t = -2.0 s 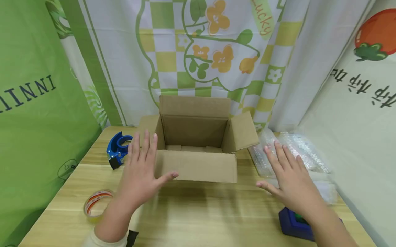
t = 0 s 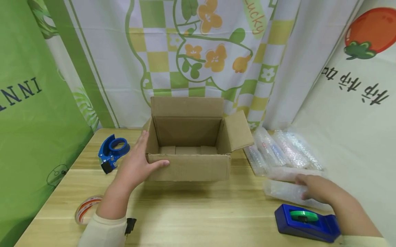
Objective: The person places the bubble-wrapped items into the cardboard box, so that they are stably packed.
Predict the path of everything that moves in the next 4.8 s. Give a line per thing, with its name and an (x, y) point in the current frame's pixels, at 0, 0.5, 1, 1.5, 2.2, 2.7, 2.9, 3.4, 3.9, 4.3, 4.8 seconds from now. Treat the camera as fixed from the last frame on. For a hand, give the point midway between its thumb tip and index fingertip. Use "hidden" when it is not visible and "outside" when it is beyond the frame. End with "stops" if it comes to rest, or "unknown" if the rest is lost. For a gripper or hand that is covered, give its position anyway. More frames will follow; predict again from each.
white bubble-wrapped item: (296, 193) (289, 160) (262, 120) (221, 101) (187, 115) (186, 130) (185, 132) (186, 148) stops
right hand: (299, 190) (295, 159) (274, 122) (233, 100) (195, 113) (193, 127) (193, 129) (192, 131) (208, 117) (237, 112) (273, 136)

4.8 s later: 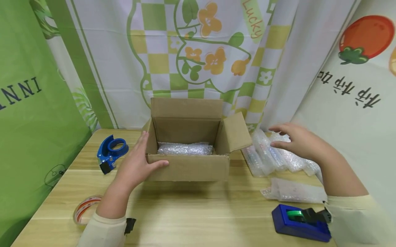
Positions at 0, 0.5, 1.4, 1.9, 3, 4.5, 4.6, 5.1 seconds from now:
pinkish loosely bubble-wrapped item: (295, 191) (295, 191) (292, 189) (289, 154) (236, 108) (188, 153) stops
right hand: (271, 137) (288, 171) (295, 183) (297, 151) (247, 107) (193, 140) (195, 136) (240, 108)

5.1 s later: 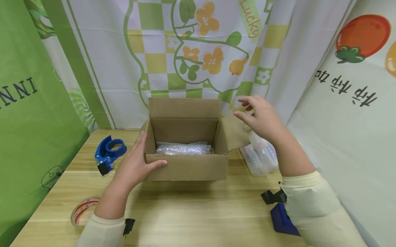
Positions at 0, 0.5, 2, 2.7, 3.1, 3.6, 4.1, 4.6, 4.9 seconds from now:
bubble-wrapped red and blue item: (251, 161) (251, 161) (258, 154) (264, 128) (257, 112) (227, 110) (198, 129) (187, 149) (184, 148)
right hand: (238, 107) (261, 121) (260, 152) (272, 126) (267, 112) (240, 108) (212, 126) (202, 141) (211, 129)

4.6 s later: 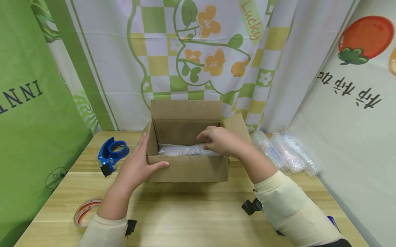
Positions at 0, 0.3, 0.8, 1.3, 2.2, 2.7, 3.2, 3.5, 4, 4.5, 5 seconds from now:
bubble-wrapped item with red print: (264, 146) (264, 146) (264, 146) (264, 146) (265, 153) (264, 152) (265, 138) (260, 120) (244, 103) (204, 121) (190, 150)
right hand: (203, 142) (213, 131) (246, 112) (264, 126) (269, 157) (274, 156) (276, 138) (277, 124) (260, 109) (224, 119) (211, 138)

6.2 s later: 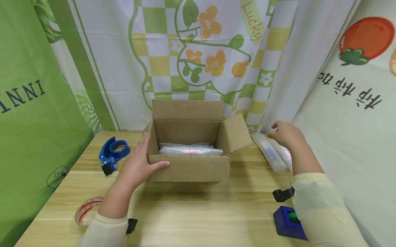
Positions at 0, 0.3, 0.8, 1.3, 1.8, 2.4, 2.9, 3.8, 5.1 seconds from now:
bubble-wrapped item with blue label: (269, 152) (269, 152) (269, 152) (268, 138) (267, 122) (243, 94) (209, 106) (190, 144) (189, 143)
right hand: (270, 131) (273, 140) (275, 156) unknown

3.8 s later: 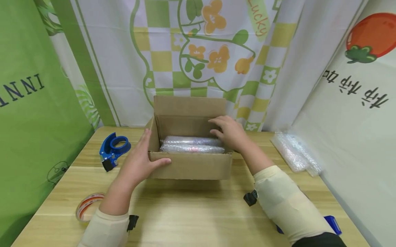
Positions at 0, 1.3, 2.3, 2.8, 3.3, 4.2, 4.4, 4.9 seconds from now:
pink bubble-wrapped item: (290, 152) hidden (286, 152) (285, 153) (275, 126) (217, 86) (199, 102) (197, 127)
right hand: (212, 126) (252, 112) (294, 159) (295, 159) (287, 132) (234, 100) (218, 110) (212, 127)

